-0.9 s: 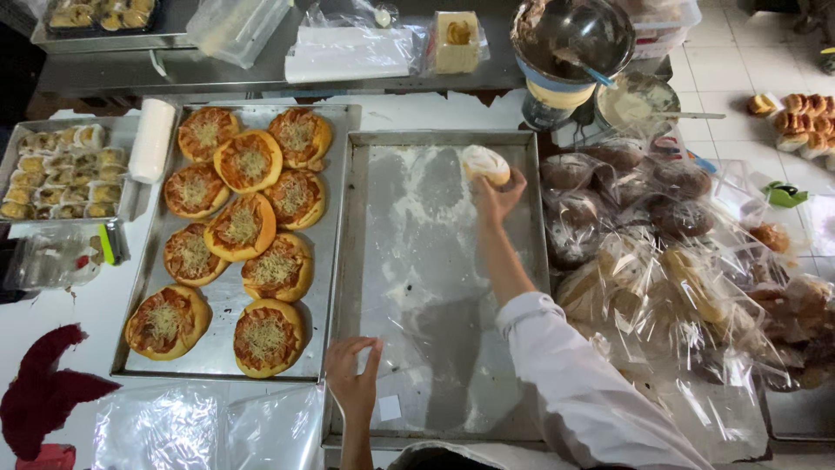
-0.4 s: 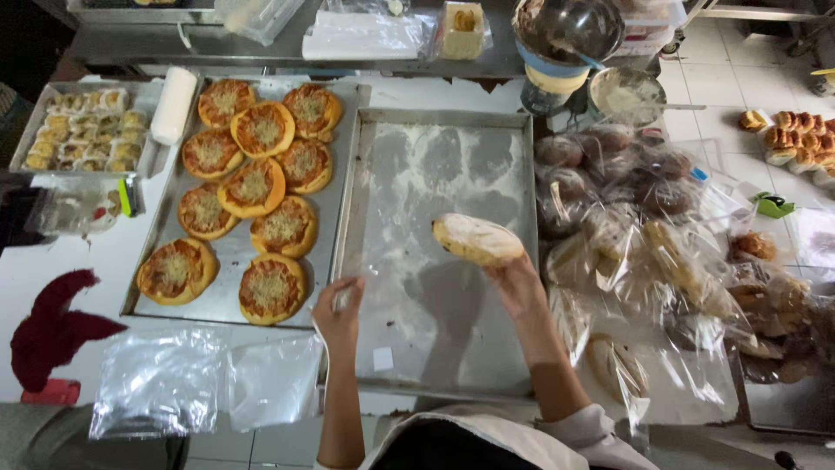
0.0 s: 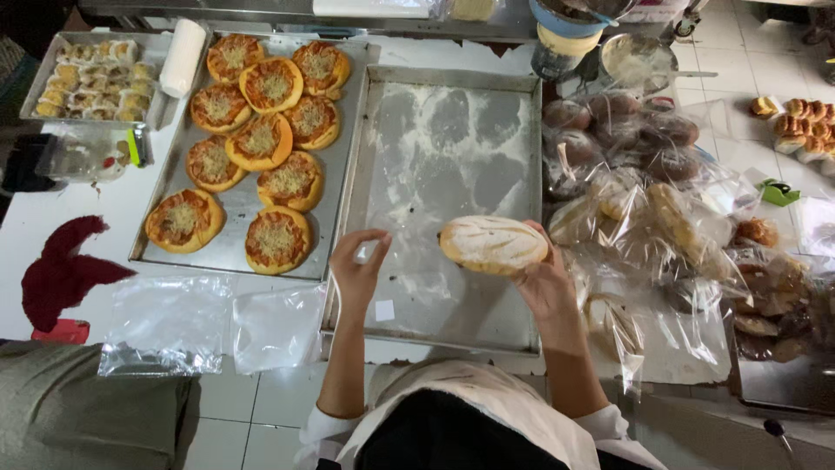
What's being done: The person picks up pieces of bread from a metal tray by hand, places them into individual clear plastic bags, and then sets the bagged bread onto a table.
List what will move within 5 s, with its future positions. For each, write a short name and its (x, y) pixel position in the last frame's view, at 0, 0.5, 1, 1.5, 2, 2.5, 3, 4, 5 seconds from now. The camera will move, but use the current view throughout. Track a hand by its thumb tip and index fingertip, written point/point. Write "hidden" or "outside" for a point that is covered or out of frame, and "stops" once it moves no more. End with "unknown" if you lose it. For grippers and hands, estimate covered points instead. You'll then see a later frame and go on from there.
oval sugar-dusted bread: (493, 244) (489, 252) (467, 272) (450, 262) (445, 244) (450, 238) (504, 281) (633, 318) (633, 318)
clear plastic bag: (403, 248) (405, 247) (447, 260) (445, 256) (445, 245) (454, 249) (505, 285) (636, 326) (636, 326)
left hand: (387, 238)/(382, 234) (397, 246)/(391, 241) (427, 267)/(435, 251) (406, 252)/(416, 229) (436, 266)/(430, 236) (427, 243)/(430, 247) (491, 284)/(485, 278) (445, 289)/(448, 283) (297, 359)/(288, 342)
right hand: (529, 266)/(521, 228) (528, 262)/(517, 237) (479, 298)/(494, 251) (460, 298)/(493, 252) (463, 275)/(486, 244) (464, 270)/(494, 246) (553, 288)/(537, 269) (510, 415)/(489, 391) (431, 372)/(420, 359)

